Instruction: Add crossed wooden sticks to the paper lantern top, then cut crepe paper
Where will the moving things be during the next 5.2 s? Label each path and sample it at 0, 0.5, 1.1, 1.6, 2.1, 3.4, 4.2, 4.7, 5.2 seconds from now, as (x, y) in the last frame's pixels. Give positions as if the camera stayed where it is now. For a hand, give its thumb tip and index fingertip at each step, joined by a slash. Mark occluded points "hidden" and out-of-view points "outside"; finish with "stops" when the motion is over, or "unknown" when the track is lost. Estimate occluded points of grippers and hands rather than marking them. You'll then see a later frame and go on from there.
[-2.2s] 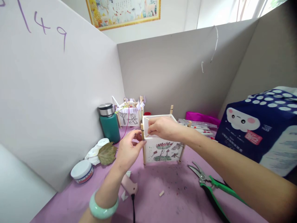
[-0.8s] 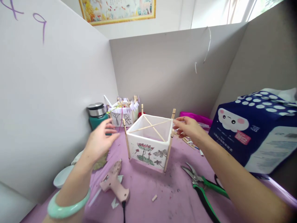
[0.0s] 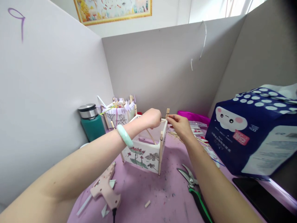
left hand: (158, 125)/(159, 126) (158, 124)/(159, 127) (157, 123)/(159, 124) (160, 116)/(159, 117) unknown

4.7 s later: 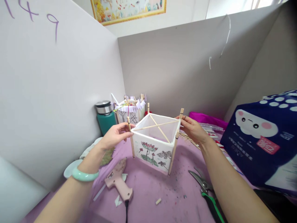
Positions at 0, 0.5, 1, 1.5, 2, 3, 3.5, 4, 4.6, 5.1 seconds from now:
white paper lantern with lotus drawing and wooden frame: (155, 145) (154, 145) (154, 145) (163, 140) (165, 142) stops
left hand: (134, 134)/(135, 128) (134, 134)/(136, 127) (145, 117)/(145, 114) (145, 118)/(144, 116) (144, 120)/(144, 118) (144, 116)/(144, 118) (144, 115)/(143, 119) (147, 117)/(142, 117) (136, 107)/(134, 108) (146, 169)/(141, 187)
right hand: (179, 120)/(176, 119) (179, 120)/(176, 119) (176, 148)/(181, 147) (184, 142)/(185, 143) (189, 139)/(188, 138) (190, 139)/(188, 138) (190, 139)/(187, 139) (190, 141)/(187, 139) (194, 141)/(190, 137) (250, 144)/(234, 152)

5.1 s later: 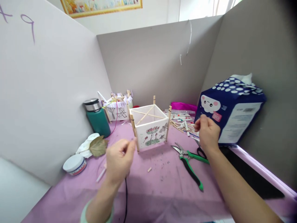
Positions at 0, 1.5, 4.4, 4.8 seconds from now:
left hand: (136, 141)/(133, 154) (156, 175)/(160, 176) (130, 186)/(136, 181) (155, 188)/(159, 185)
right hand: (202, 116)/(196, 123) (159, 181)/(151, 172) (233, 158)/(237, 152) (227, 164)/(239, 154)

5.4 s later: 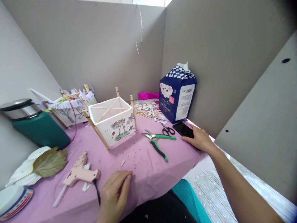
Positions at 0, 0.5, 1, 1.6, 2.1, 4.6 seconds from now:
left hand: (129, 179)/(133, 174) (130, 180)/(133, 175) (131, 177)/(133, 173) (125, 173)/(135, 163) (120, 164)/(127, 154) unknown
right hand: (183, 136)/(190, 125) (199, 136)/(195, 126) (171, 132)/(168, 123) (127, 190)/(124, 199) (121, 171)/(119, 180) (116, 167)/(107, 154)

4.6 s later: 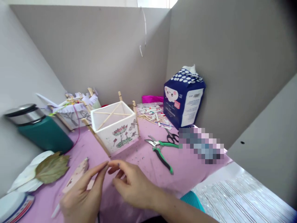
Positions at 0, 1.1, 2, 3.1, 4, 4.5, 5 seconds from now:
white paper lantern with lotus drawing and wooden frame: (116, 128) (116, 128) (116, 128) (136, 119) (115, 127) (113, 128) (114, 125)
right hand: (116, 180)/(106, 166) (129, 166)/(124, 162) (150, 131)/(148, 130) (151, 126)/(151, 124) (136, 133)/(135, 135) (150, 122)/(149, 123) (150, 123)/(149, 124)

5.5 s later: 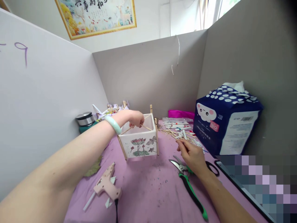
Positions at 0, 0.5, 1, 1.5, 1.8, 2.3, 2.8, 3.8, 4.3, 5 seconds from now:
green-handled pruning shears: (185, 176) (185, 176) (185, 176) (185, 176) (185, 176) (185, 176) (189, 177) (186, 162) (187, 157) (187, 157)
left hand: (138, 127)/(141, 128) (137, 128)/(138, 129) (138, 128)/(139, 128) (136, 127)/(140, 127) (136, 127)/(140, 127) (137, 122)/(140, 120) (110, 193)/(105, 210) (110, 189)/(107, 205) (121, 153)/(124, 149) (108, 162)/(110, 160)
right hand: (178, 144)/(176, 144) (179, 143)/(177, 144) (178, 142)/(177, 144) (178, 143)/(177, 145) (178, 143)/(177, 146) (177, 144)/(177, 147) (187, 192)/(190, 185) (174, 156)/(176, 156) (157, 156)/(157, 156) (157, 152)/(160, 153)

